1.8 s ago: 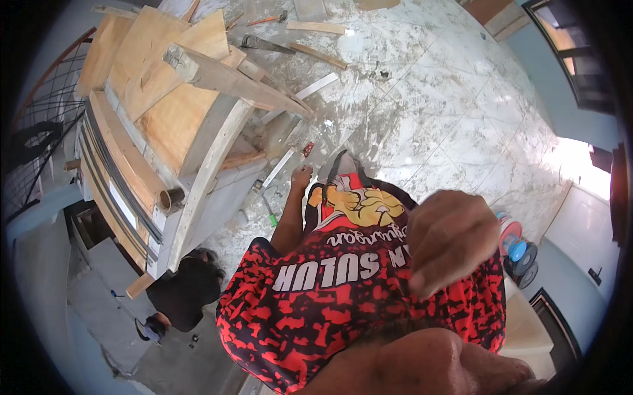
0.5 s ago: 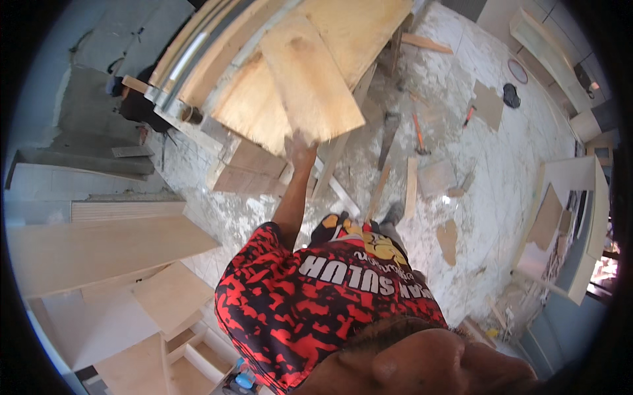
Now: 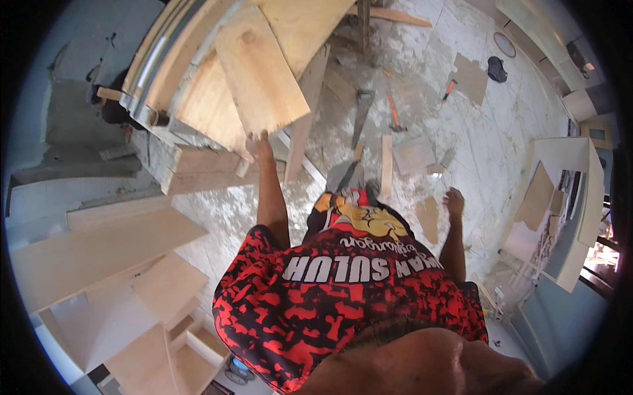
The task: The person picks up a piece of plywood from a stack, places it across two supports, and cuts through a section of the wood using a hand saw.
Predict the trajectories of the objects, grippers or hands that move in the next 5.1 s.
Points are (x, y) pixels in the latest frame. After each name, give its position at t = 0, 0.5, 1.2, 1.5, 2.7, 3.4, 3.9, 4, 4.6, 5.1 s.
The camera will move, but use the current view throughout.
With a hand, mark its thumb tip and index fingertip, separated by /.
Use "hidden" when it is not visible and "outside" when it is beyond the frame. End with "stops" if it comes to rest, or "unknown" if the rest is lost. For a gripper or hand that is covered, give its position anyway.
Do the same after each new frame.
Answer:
bunch of nails: hidden hidden (302, 23) (297, 21) (279, 33) (270, 51) (278, 43) (278, 43) (266, 43) (174, 44)
left hand: (266, 132)/(252, 133) (265, 134)/(252, 134) (257, 92)/(239, 92) (255, 93)/(240, 96) (278, 39)/(276, 41) (268, 49)/(264, 52) (271, 41)/(275, 40) (272, 41)/(276, 40) (256, 49)/(259, 41) (180, 44)/(178, 41)
right hand: (447, 194)/(448, 188) (428, 196)/(428, 197) (312, 22)/(309, 18) (302, 20)/(301, 20) (279, 27)/(272, 29) (283, 27)/(283, 27) (292, 25)/(290, 25) (294, 27)/(291, 25) (260, 27)/(257, 27) (377, 29)/(377, 32)

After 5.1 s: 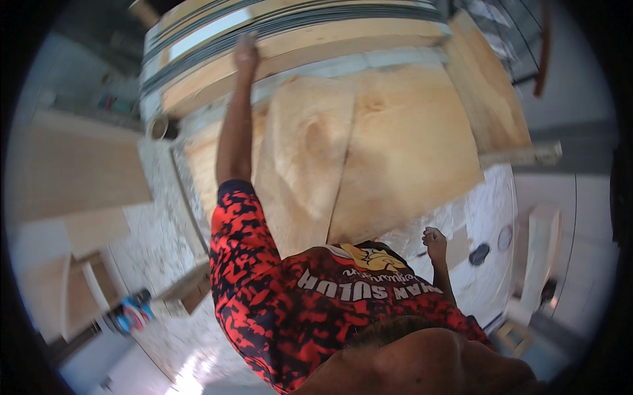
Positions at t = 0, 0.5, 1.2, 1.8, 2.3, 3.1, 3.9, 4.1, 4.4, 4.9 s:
narrow plywood board: (305, 158) (305, 158) (305, 158) (290, 188) (307, 181) (296, 27) (304, 34) stops
bunch of nails: (247, 38) (243, 50) hidden hidden hidden hidden hidden hidden hidden hidden
few loose nails: hidden hidden hidden hidden hidden (339, 117) (347, 112) (347, 113) stops
left hand: (254, 43)/(256, 36) (267, 59)/(253, 47) (243, 265)/(231, 266) (265, 266)/(264, 257) (283, 270)/(274, 250) (306, 49)/(310, 47) (359, 121)/(354, 109) (350, 119)/(344, 110) (352, 120)/(348, 116) (347, 121)/(344, 116)
right hand: (428, 232)/(426, 229) (401, 272)/(401, 271) (437, 193)/(436, 188) (436, 188)/(430, 184) (436, 192)/(430, 188) (421, 216)/(418, 210) (419, 215)/(417, 214) stops

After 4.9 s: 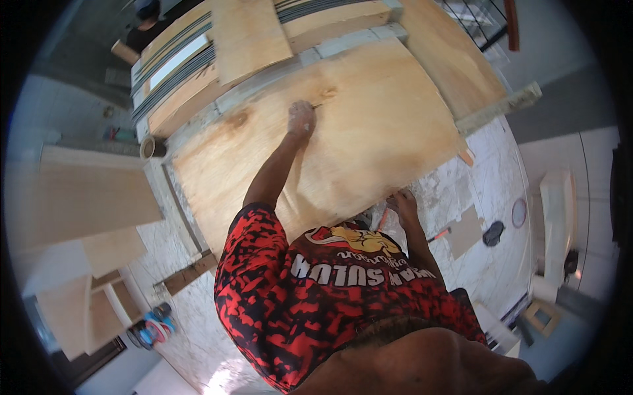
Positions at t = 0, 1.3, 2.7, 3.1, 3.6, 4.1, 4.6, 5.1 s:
large plywood sheet: (318, 136) (318, 136) (317, 146) (306, 149) (320, 148) stops
few loose nails: (315, 107) (208, 69) hidden hidden hidden hidden hidden hidden
left hand: (311, 113)/(308, 109) (208, 90)/(206, 93) (235, 258)/(226, 261) (254, 248)/(255, 245) (242, 252)/(244, 242) stops
right hand: (396, 191)/(395, 190) (402, 192)/(401, 193) (410, 167)/(405, 165) (411, 164)/(407, 161) (410, 167)/(405, 161) (409, 166)/(403, 163) (412, 172)/(407, 180) (457, 135)/(460, 131)

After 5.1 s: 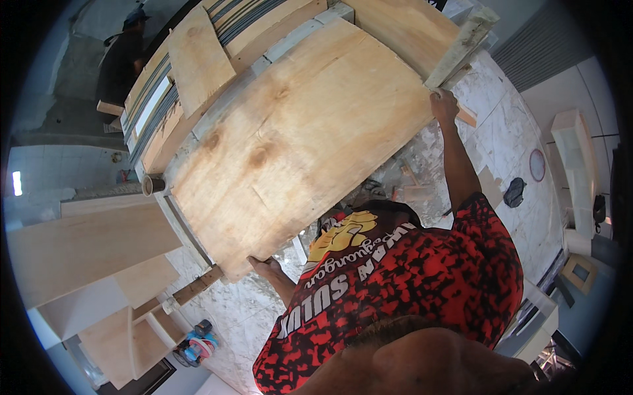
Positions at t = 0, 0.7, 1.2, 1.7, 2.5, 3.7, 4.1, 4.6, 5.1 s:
left hand: (246, 259)/(250, 249) (246, 259)/(249, 249) (254, 262)/(272, 263) (280, 227)/(284, 235) (302, 216)/(309, 198) (268, 241)/(266, 232) (266, 240)/(263, 232) (268, 246)/(265, 236) (277, 251)/(276, 242)
right hand: (435, 93)/(439, 89) (426, 98)/(428, 89) (430, 102)/(438, 95) (432, 110)/(441, 113) (430, 85)/(443, 84) (426, 73)/(438, 84) (426, 74)/(436, 81) (426, 78)/(438, 80) (439, 78)/(451, 81)

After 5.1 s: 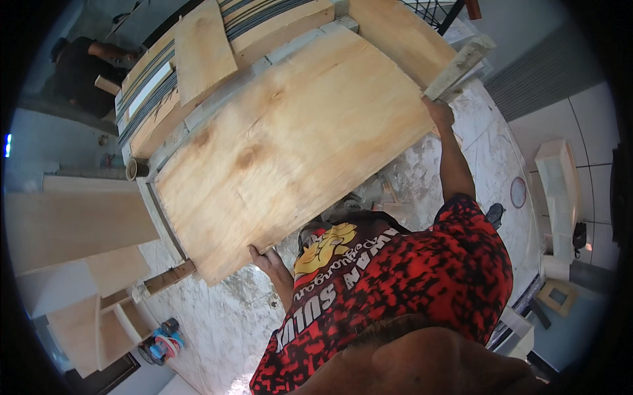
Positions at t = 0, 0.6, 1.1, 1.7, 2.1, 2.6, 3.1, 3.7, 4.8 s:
large plywood sheet: (287, 148) (298, 137) (297, 135) (278, 151) (277, 167) (244, 202) (215, 218) (229, 309) (305, 254)
left hand: (251, 246)/(251, 237) (249, 248)/(250, 237) (250, 257)/(252, 245) (267, 256)/(269, 244) (296, 259)/(296, 239) (283, 265)/(274, 250) (291, 273)/(289, 267) (299, 266)/(294, 267) (297, 240)/(289, 238)
right hand: (424, 99)/(436, 103) (450, 90)/(466, 99) (462, 74)/(482, 80) (492, 66)/(497, 74) (499, 33)/(497, 30) outside unknown

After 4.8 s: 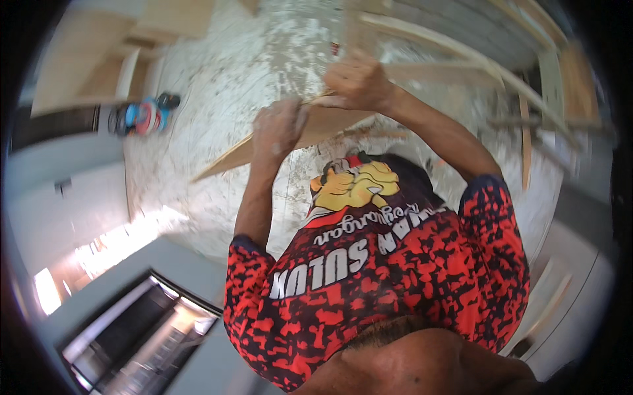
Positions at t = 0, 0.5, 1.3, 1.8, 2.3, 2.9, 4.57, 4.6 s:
large plywood sheet: (297, 128) (290, 155) (271, 179) (263, 205) (270, 213) (272, 215) (250, 217) (250, 216)
hand saw: hidden (441, 129) (441, 129) (441, 129) (442, 134) (443, 139) (250, 128) (250, 134)
left hand: (304, 112)/(299, 104) (249, 134)/(248, 126) (202, 176)/(196, 183) (178, 218)/(170, 229) (187, 182)/(173, 196) (190, 184)/(177, 199) (209, 195)/(206, 199) (208, 195)/(206, 199)
right hand: (320, 102)/(342, 85) (270, 124)/(283, 108) (440, 189)/(442, 191) (446, 163)/(446, 164) (458, 139)/(458, 131) (464, 148)/(465, 143) (317, 176)/(298, 140) (315, 177)/(295, 143)

